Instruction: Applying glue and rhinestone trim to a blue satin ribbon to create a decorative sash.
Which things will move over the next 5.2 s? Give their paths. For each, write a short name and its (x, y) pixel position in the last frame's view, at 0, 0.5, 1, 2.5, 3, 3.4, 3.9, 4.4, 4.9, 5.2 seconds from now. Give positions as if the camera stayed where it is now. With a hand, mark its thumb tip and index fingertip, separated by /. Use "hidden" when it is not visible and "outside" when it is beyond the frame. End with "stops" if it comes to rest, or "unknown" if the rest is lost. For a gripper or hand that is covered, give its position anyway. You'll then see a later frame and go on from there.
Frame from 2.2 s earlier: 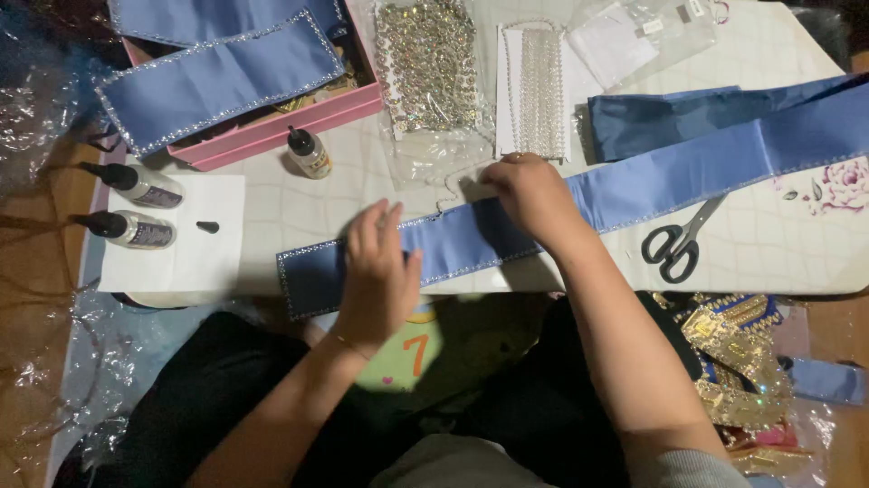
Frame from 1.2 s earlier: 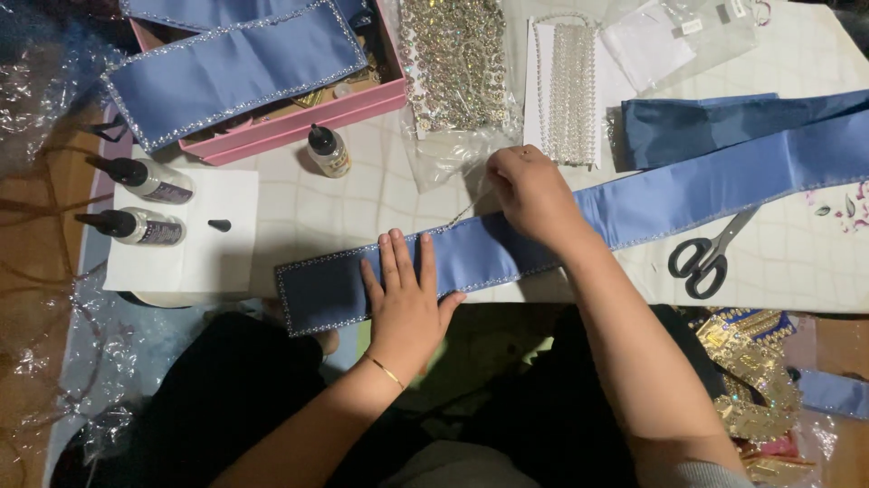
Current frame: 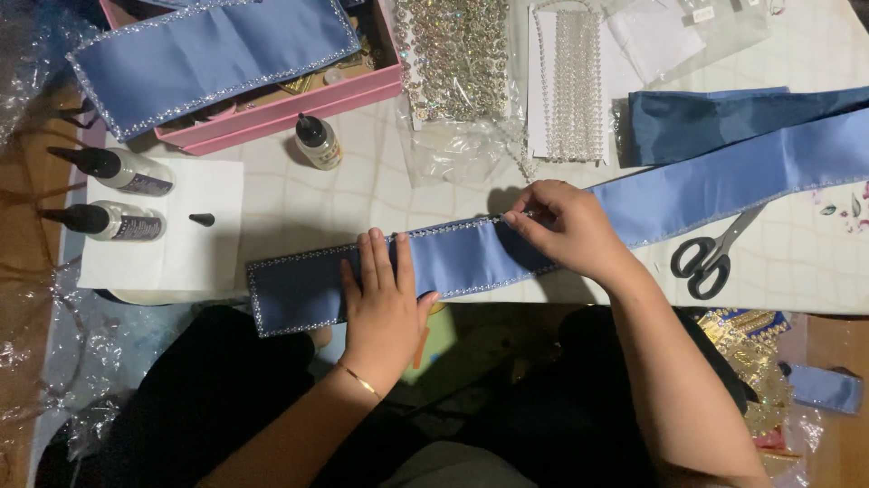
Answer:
left hand: (435, 296)/(401, 234) (435, 295)/(401, 234) (434, 294)/(407, 236) (443, 291)/(436, 235) (448, 292)/(434, 243) (448, 293)/(430, 239) (449, 293)/(428, 239) (450, 293)/(426, 239) (458, 288)/(428, 237) (458, 287)/(426, 238)

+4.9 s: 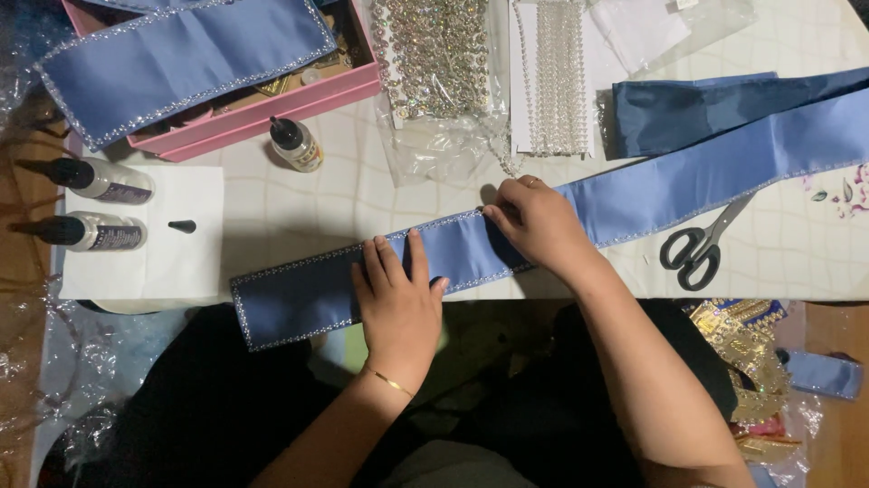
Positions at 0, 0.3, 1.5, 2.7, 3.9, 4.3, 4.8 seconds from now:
long blue satin ribbon: (588, 210) (587, 209) (585, 209) (593, 227) stops
left hand: (446, 283)/(412, 232) (446, 282)/(410, 233) (444, 282)/(410, 233) (444, 275)/(428, 229) (470, 269)/(455, 227) stops

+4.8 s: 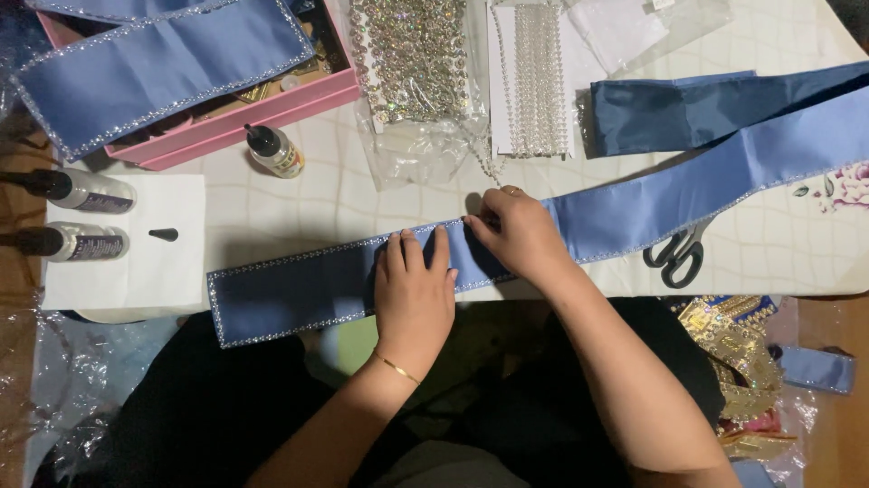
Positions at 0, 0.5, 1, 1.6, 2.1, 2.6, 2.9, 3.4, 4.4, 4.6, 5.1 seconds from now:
right hand: (472, 223)/(489, 220) (472, 224)/(488, 222) (472, 224)/(490, 223) (472, 224)/(489, 223) (472, 222)/(489, 221) (472, 225)/(491, 223) (474, 224)/(491, 223) (471, 224)/(489, 220) (464, 226)/(489, 213) (463, 225)/(488, 212) (469, 210)/(488, 200)

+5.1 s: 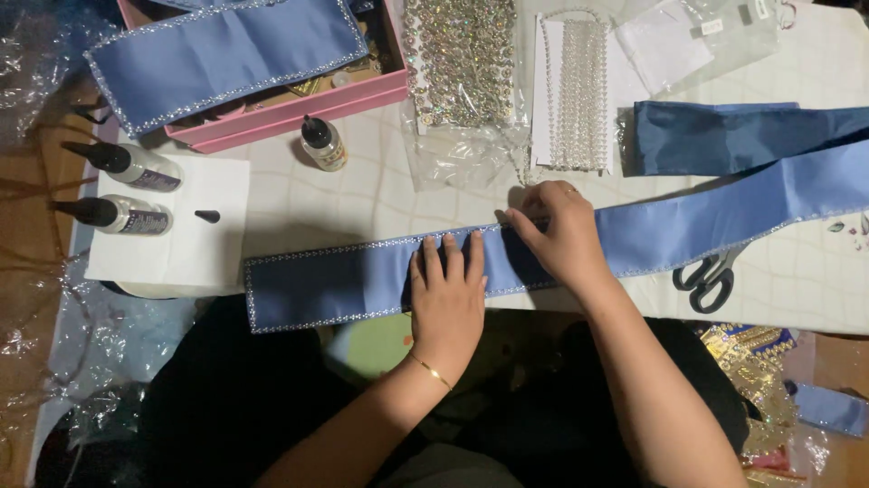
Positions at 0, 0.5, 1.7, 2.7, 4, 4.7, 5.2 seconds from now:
long blue satin ribbon: (608, 241) (575, 245) (569, 245) (572, 248) (562, 243) (571, 241) (607, 237)
silver rhinestone trim strand: (505, 224) (523, 218) (513, 221) (517, 225) (507, 221) (511, 217) (522, 220)
left hand: (483, 277)/(475, 234) (471, 282)/(472, 263) (421, 314)/(416, 270) (424, 317)/(415, 278) (425, 314)/(414, 282) (427, 304)/(411, 271) (458, 292)/(453, 257)
right hand: (507, 217)/(527, 209) (479, 251)/(463, 230) (467, 253)/(449, 236) (474, 261)/(450, 239) (453, 267)/(425, 240) (474, 259)/(459, 233) (531, 228)/(521, 210)

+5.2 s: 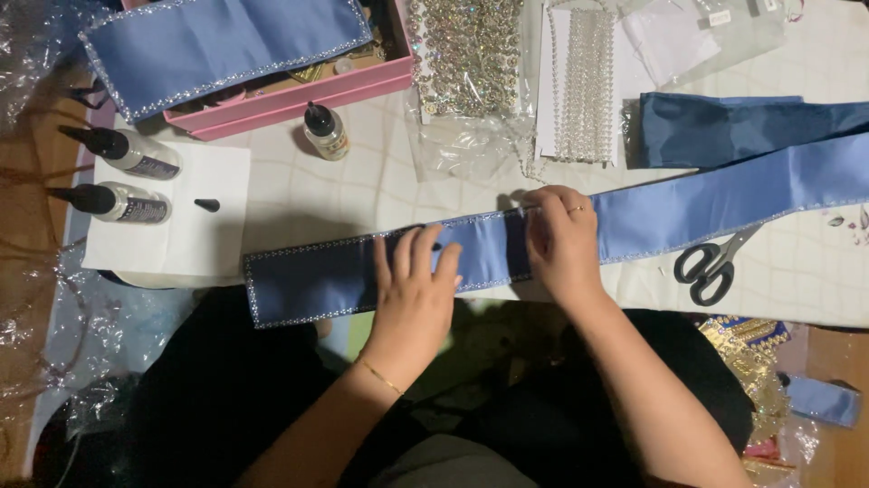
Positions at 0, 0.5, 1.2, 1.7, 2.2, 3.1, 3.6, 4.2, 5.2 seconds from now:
long blue satin ribbon: (608, 226) (638, 240) (630, 240) (606, 242) (605, 243) (604, 245) (602, 245) (598, 248) (596, 248)
silver rhinestone trim strand: (523, 209) (532, 218) (528, 220) (494, 221) (493, 223) (493, 224) (493, 223) (541, 222) (531, 224)
left hand: (458, 281)/(453, 246) (517, 302)/(529, 254) (497, 281)/(519, 250) (493, 279)/(509, 261) (492, 279)/(510, 262) (486, 279)/(490, 247) (483, 278)/(488, 246) (481, 282)/(486, 262) (483, 282)/(482, 277)
right hand: (531, 217)/(522, 199) (556, 208)/(549, 193) (537, 207)/(545, 201) (490, 224)/(501, 216) (490, 224)/(503, 219) (489, 228)/(503, 220) (493, 225)/(504, 212) (494, 257)/(473, 232) (502, 274)/(490, 232)

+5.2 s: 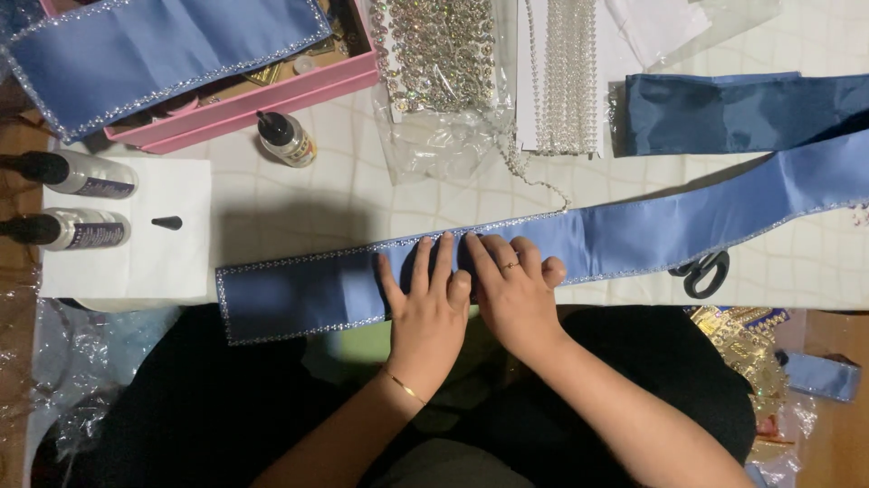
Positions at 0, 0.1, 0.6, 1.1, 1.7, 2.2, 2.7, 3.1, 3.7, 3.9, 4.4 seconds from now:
long blue satin ribbon: (578, 245) (578, 246) (579, 245) (583, 244) (588, 245) (582, 246) (580, 242) (567, 245) (554, 255) stops
left hand: (462, 285)/(460, 281) (464, 286)/(460, 282) (462, 284)/(460, 280) (465, 284)/(459, 281) (464, 284)/(459, 281) (461, 286)/(459, 280) (453, 283)/(461, 272) (413, 306)/(394, 255) (396, 311)/(382, 262) (394, 311)/(384, 261) (390, 305)/(398, 277)
right hand: (483, 275)/(467, 233) (482, 274)/(467, 232) (482, 277)/(469, 234) (501, 272)/(483, 230) (503, 267)/(480, 231) (481, 268)/(461, 234) (477, 264)/(460, 225) (449, 268)/(433, 235) (427, 280)/(406, 245) stops

